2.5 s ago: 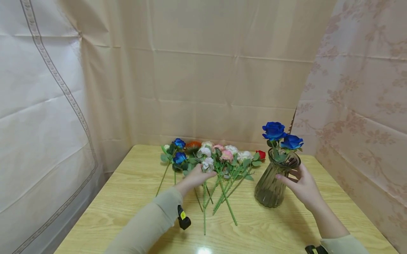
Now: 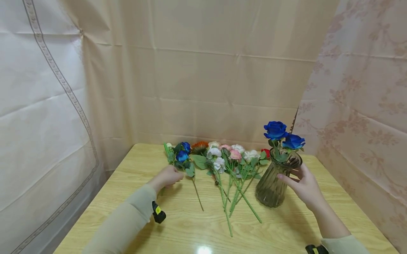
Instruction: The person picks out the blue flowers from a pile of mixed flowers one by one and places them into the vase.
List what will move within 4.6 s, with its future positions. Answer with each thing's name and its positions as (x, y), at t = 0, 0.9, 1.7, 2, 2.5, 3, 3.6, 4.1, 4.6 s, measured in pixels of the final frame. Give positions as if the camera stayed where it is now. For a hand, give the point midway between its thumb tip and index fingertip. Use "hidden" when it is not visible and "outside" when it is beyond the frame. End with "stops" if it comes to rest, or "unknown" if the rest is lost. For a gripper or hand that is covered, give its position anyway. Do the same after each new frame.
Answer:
left hand: (180, 177) (182, 165) (191, 169) (193, 172) (196, 182) (197, 185) (194, 183) (193, 186) (192, 183)

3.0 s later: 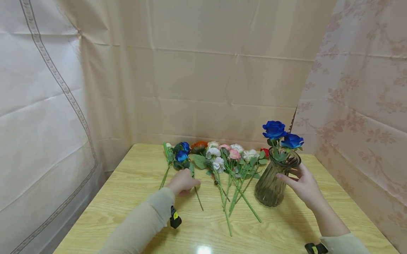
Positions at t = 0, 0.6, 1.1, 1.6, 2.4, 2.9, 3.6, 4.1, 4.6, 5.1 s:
blue rose with dark stem: (190, 169) (190, 169) (191, 170) (192, 168) (191, 155) (196, 146) (195, 140) stops
left hand: (196, 185) (193, 183) (193, 186) (191, 183) (191, 169) (195, 162) (196, 156) (196, 157) stops
right hand: (281, 164) (281, 164) (281, 165) (281, 165) (281, 165) (282, 164) (281, 165) (282, 165) (286, 166) (295, 160)

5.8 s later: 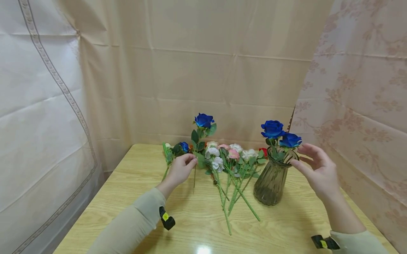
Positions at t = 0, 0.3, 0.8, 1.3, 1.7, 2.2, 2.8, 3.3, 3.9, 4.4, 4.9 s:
blue rose with dark stem: (198, 142) (199, 143) (201, 145) (206, 146) (209, 148) (211, 148) (217, 150) (222, 153) (227, 156) (229, 157) (231, 156)
left hand: (198, 160) (199, 161) (201, 162) (205, 164) (208, 165) (210, 166) (216, 169) (220, 173) (223, 177) (224, 178) (222, 175)
right hand: (297, 153) (289, 152) (272, 152) (254, 153) (245, 153) (236, 154) (229, 156) (225, 159) (225, 161) (226, 163) (229, 162)

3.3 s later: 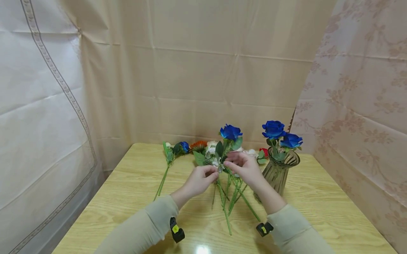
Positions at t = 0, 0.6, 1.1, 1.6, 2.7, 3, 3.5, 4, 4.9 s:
blue rose with dark stem: (223, 153) (228, 156) (230, 157) (232, 156) (259, 142) (269, 137) (288, 129) (302, 122) (330, 113)
left hand: (220, 173) (224, 177) (225, 178) (223, 175) (220, 165) (222, 164) (228, 161) (231, 158) (243, 153)
right hand: (226, 159) (226, 161) (227, 163) (229, 162) (252, 147) (261, 141) (276, 133) (289, 124) (318, 116)

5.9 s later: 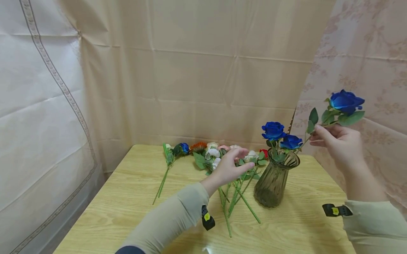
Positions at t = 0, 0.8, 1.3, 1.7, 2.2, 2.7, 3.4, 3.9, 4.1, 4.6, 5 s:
blue rose with dark stem: (324, 126) (311, 142) (306, 150) (298, 156) stops
left hand: (253, 158) (253, 164) (252, 167) (251, 169) (250, 170) (248, 167) (245, 166) (241, 167) (239, 166) (234, 166) (230, 163)
right hand: (315, 128) (304, 144) (302, 154) (297, 160) (296, 158) (306, 153) (319, 156) (308, 168) (302, 171) (291, 171) (287, 169)

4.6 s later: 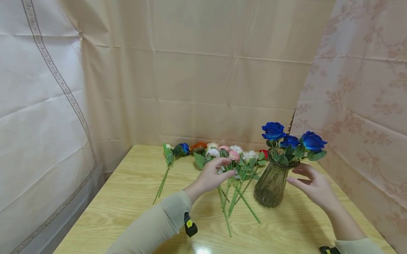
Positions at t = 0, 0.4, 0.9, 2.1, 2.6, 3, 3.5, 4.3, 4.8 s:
left hand: (234, 166) (230, 163) (222, 160) (191, 151) (178, 152) (173, 153) (169, 159) (168, 173) (168, 178)
right hand: (291, 171) (287, 169) (284, 167) (280, 167) stops

